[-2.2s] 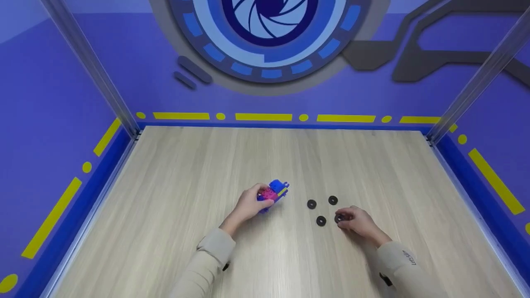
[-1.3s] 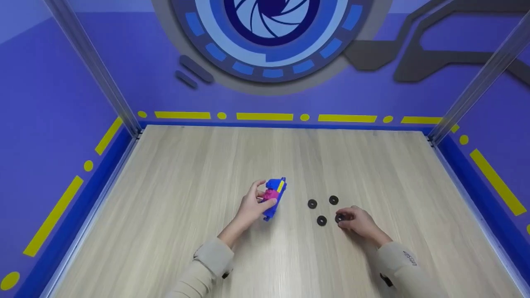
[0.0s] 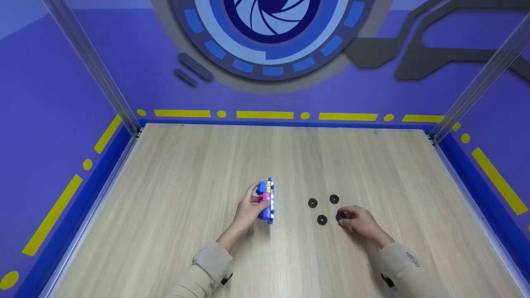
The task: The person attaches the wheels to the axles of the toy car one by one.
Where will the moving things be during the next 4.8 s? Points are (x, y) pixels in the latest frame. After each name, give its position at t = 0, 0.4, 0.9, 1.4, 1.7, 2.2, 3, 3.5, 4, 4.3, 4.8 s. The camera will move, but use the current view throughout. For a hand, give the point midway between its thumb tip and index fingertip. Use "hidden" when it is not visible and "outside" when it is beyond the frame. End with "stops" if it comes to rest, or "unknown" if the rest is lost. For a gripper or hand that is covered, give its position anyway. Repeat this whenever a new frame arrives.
blue and pink toy car: (267, 200) (269, 201) (272, 201) (274, 202) (274, 202) (277, 202) (281, 204) stops
black toy wheel: (340, 217) (340, 212) (333, 208) (322, 209) (316, 210) (301, 214) (290, 217) stops
left hand: (267, 193) (268, 193) (272, 194) (273, 195) (273, 195) (276, 195) (281, 197) stops
right hand: (341, 218) (341, 213) (333, 210) (324, 212) (317, 213) (302, 217) (291, 219) stops

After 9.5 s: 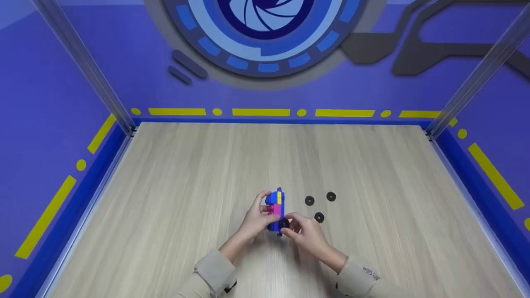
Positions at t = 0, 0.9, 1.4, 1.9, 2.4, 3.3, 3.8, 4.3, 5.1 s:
black toy wheel: (319, 217) (319, 217) (319, 217) (319, 217) (319, 217) (319, 217) (319, 215) (318, 212) (311, 201)
right hand: (285, 226) (306, 219) (316, 214) (320, 218) (319, 220) (319, 220) (320, 218) (319, 214) (313, 206)

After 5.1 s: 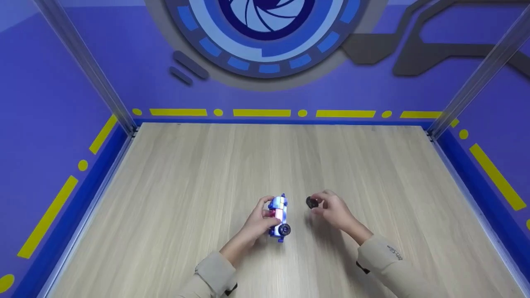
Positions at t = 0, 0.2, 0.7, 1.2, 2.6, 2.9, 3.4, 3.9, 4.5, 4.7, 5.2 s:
black toy wheel: (312, 202) (310, 201) (303, 199) (298, 200) (292, 206) stops
right hand: (314, 207) (311, 204) (304, 202) (299, 203) (293, 210) stops

